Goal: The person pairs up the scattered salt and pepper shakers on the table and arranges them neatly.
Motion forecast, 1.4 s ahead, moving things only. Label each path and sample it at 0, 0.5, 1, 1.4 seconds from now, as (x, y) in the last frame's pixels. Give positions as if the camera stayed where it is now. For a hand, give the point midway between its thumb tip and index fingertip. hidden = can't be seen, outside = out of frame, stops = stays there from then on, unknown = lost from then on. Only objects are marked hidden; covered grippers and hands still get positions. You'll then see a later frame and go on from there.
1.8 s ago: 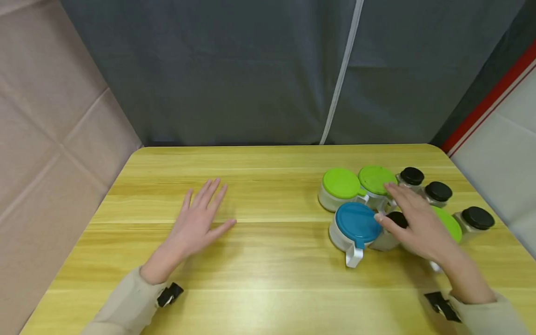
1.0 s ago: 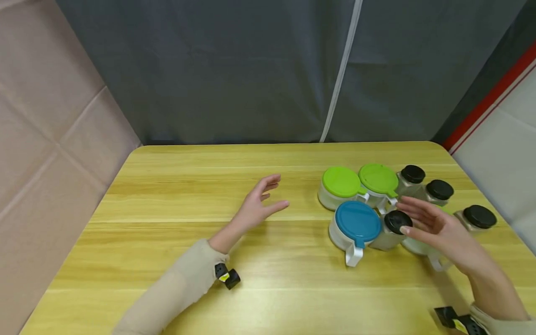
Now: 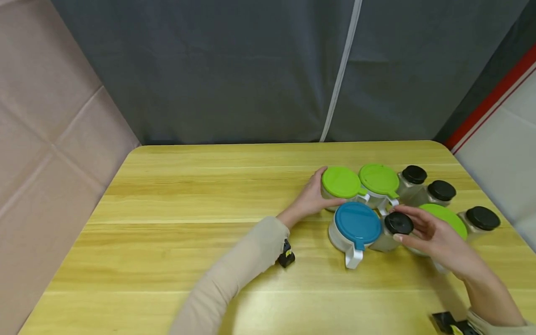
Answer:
small green-lidded seasoning jar: (341, 189) (342, 188) (335, 188) (315, 186)
left hand: (337, 182) (341, 182) (335, 182) (313, 179)

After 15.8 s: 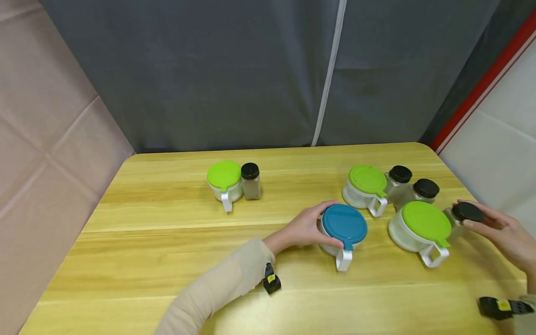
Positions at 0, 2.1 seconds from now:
blue-lidded seasoning jar: (343, 231) (286, 196)
black-capped glass shaker: (461, 219) (469, 187)
left hand: (342, 225) (283, 188)
right hand: (466, 210) (486, 167)

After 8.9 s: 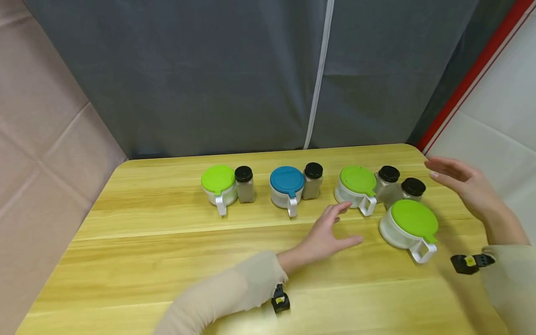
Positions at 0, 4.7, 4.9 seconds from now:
large green-lidded seasoning jar: (410, 226) (396, 245) (388, 246)
black-capped glass shaker: (408, 194) hidden (433, 203)
left hand: (359, 221) (396, 237) (387, 239)

